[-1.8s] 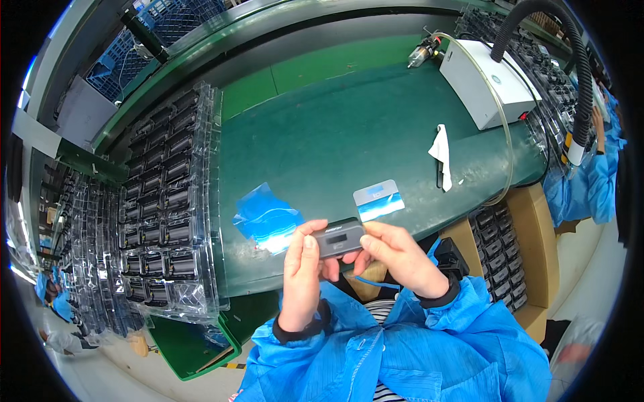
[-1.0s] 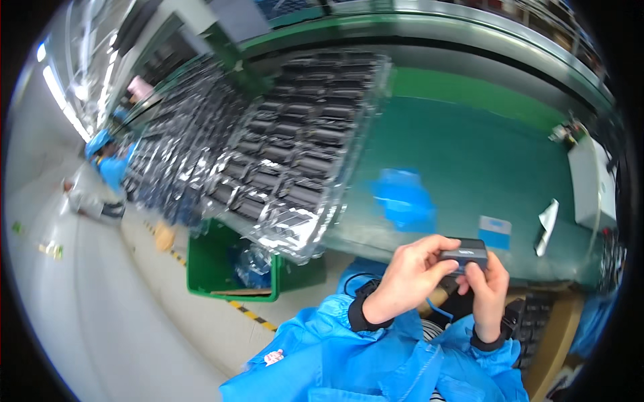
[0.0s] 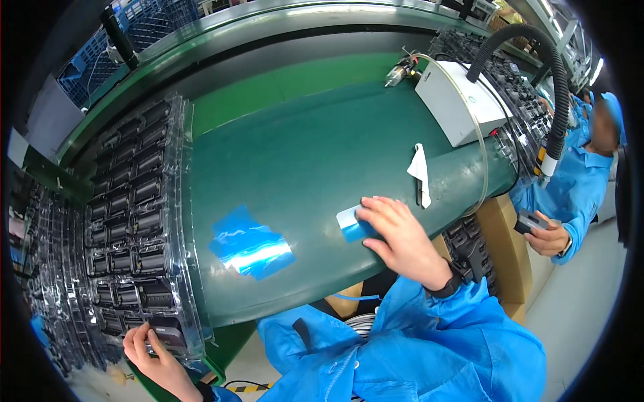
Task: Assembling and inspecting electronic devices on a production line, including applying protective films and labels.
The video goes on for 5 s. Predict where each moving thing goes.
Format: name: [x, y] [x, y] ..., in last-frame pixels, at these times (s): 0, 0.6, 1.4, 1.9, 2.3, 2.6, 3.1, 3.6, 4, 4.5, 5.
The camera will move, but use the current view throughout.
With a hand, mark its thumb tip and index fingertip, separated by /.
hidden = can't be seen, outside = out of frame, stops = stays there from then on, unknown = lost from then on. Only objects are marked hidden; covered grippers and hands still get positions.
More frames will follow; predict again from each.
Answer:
dark gray electronic device: [156, 293] [156, 293] [156, 293] [156, 293] [156, 293] [153, 292] [277, 320] [478, 230] [508, 198] [511, 209] [422, 254]
thin gray cover panel: [355, 223] [362, 282] [339, 280] [362, 229] [379, 227] [385, 233] [428, 236] [520, 230] [542, 239] [539, 251] [446, 191]
left hand: [147, 334]/[143, 328] [345, 282]/[340, 278] [334, 279]/[333, 280] [263, 259]/[248, 246] [171, 310]/[161, 304] [170, 300]/[168, 299] [218, 303]/[252, 301] [468, 214]/[475, 209] [506, 185]/[509, 191] [505, 201]/[507, 203] [390, 241]/[403, 230]
right hand: [369, 241]/[365, 214] [367, 283]/[365, 262] [361, 282]/[355, 262] [385, 244]/[385, 221] [396, 244]/[396, 220] [401, 251]/[401, 227] [426, 248]/[428, 221] [514, 252]/[518, 236] [536, 257]/[538, 242] [537, 264]/[537, 247] [444, 220]/[448, 198]

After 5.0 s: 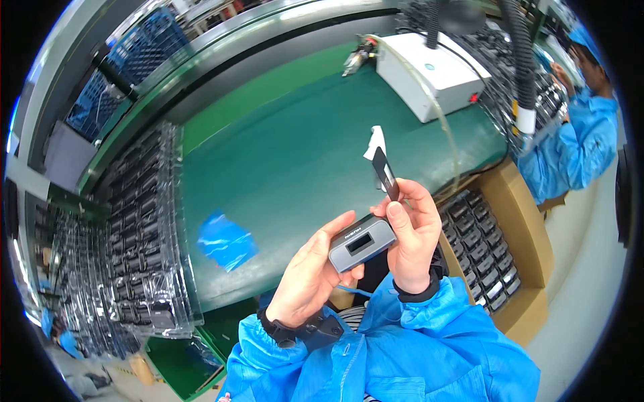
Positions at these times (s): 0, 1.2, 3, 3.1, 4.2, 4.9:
dark gray electronic device: [360, 243] [286, 251] [292, 247] [292, 249] [293, 255] [263, 285]
thin gray cover panel: [385, 174] [351, 182] [296, 253] [296, 255] [294, 258] [268, 289]
left hand: [323, 231]/[354, 219] [301, 271]/[287, 237] [302, 263]/[285, 244] [303, 263]/[286, 245] [296, 263]/[288, 242] [256, 301]/[239, 272]
right hand: [388, 206]/[396, 181] [359, 208]/[366, 182] [320, 235]/[324, 254] [319, 234]/[323, 252] [309, 263]/[304, 255] [280, 272]/[276, 278]

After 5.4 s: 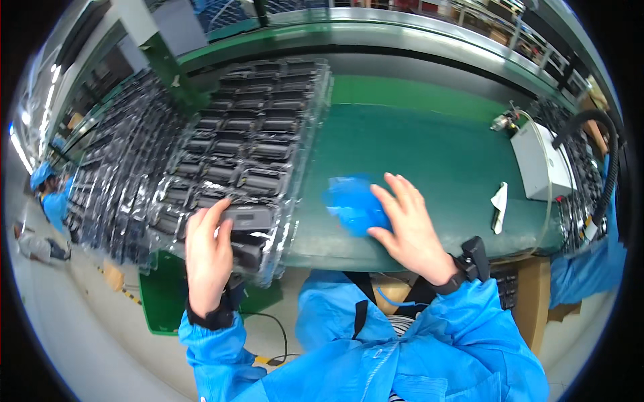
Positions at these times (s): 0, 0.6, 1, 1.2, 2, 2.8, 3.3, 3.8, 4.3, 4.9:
pile of blue films: [357, 205] [353, 244] [320, 294] [275, 312] [209, 298] hidden hidden hidden hidden hidden
left hand: [226, 225]/[226, 202] [345, 262]/[368, 250] [329, 291]/[341, 279] [286, 307]/[287, 294] [215, 299]/[201, 291] [87, 292]/[95, 278] unknown
right hand: [374, 229]/[377, 188] [359, 268]/[348, 245] [344, 308]/[335, 282] [297, 319]/[277, 295] [287, 326]/[273, 326] [588, 236]/[582, 217] unknown

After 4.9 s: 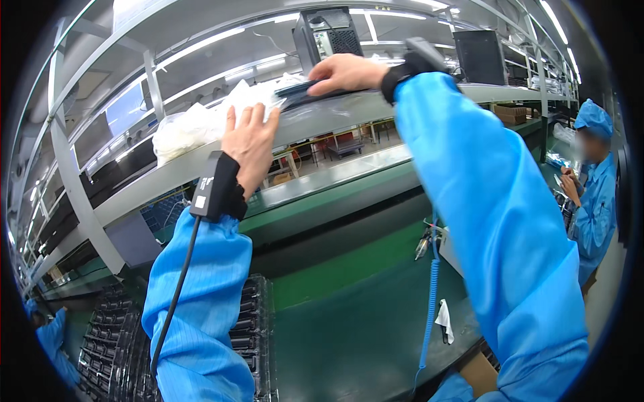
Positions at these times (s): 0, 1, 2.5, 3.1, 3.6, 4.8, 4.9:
stack of gray panel sheets: [317, 91] [329, 87] [452, 56] [412, 96] [353, 328] [343, 371] [343, 371]
clear plastic bag: [297, 113] [315, 107] [313, 103] [315, 110] [320, 124] hidden hidden
left hand: [258, 137]/[276, 106] [317, 129]/[308, 96] [314, 129]/[299, 88] [269, 275]/[317, 226] [290, 373]/[269, 347] outside outside
right hand: [314, 94]/[315, 80] [349, 71]/[349, 66] [472, 10]/outside [456, 11]/outside [420, 289]/[395, 261] [336, 359]/[317, 339] [392, 366]/[384, 345]

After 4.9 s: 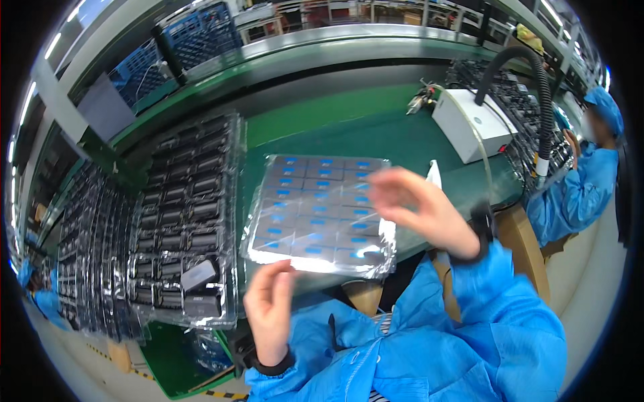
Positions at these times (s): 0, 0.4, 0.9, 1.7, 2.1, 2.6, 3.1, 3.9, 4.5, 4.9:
stack of gray panel sheets: [322, 213] [323, 209] [333, 194] [348, 143] [349, 139] [346, 136] [346, 136] [350, 134] [345, 144] [340, 144]
left hand: [296, 278]/[295, 264] [279, 226]/[238, 212] [286, 209]/[282, 208] [335, 195]/[310, 155] [304, 176]/[292, 175] [292, 176]/[290, 174] [302, 170]/[305, 172] [309, 168]/[310, 167] [287, 125]/[284, 129] [284, 122]/[279, 118]
right hand: [381, 216]/[374, 184] [392, 239]/[390, 221] [376, 191]/[365, 186] [389, 164]/[395, 137] [366, 185]/[359, 153] [331, 176]/[332, 172] [318, 183]/[316, 167] [319, 167]/[323, 158] [331, 167]/[330, 155] [396, 133]/[399, 132]

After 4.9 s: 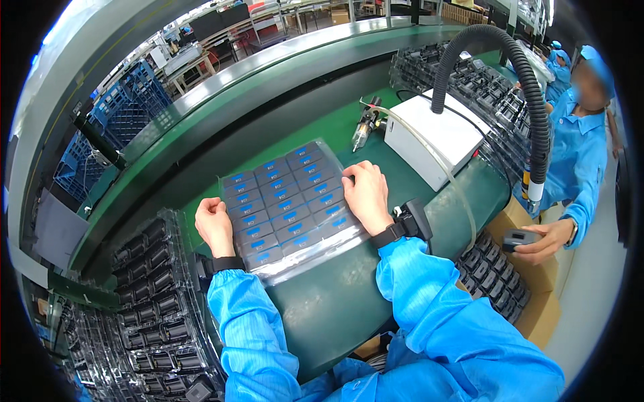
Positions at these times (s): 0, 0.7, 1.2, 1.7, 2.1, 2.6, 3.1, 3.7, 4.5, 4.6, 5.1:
stack of gray panel sheets: [289, 208] [295, 202] [297, 201] [301, 198] [298, 209] [295, 209] [298, 208] [297, 208] [301, 204] stops
clear sheet of blue-backed panels: hidden hidden hidden hidden hidden [295, 207] [299, 205] [298, 205] [295, 186] [295, 185] [199, 168]
left hand: [221, 205]/[215, 201] [327, 167]/[320, 167] [325, 170]/[311, 169] [359, 224]/[349, 197] [354, 222]/[351, 222] [361, 218]/[357, 218] [359, 221]/[357, 209] [356, 222]/[354, 209] [285, 192]/[291, 194] [289, 190]/[295, 193] [137, 158]/[146, 155]
right hand: [346, 179]/[349, 175] [352, 173]/[354, 168] [351, 168]/[350, 165] [356, 161]/[354, 156] [354, 159]/[350, 155] [369, 204]/[357, 201] [370, 214]/[361, 195] [369, 216]/[364, 180] [371, 200]/[373, 178] [359, 197]/[366, 176] [369, 194]/[373, 179]

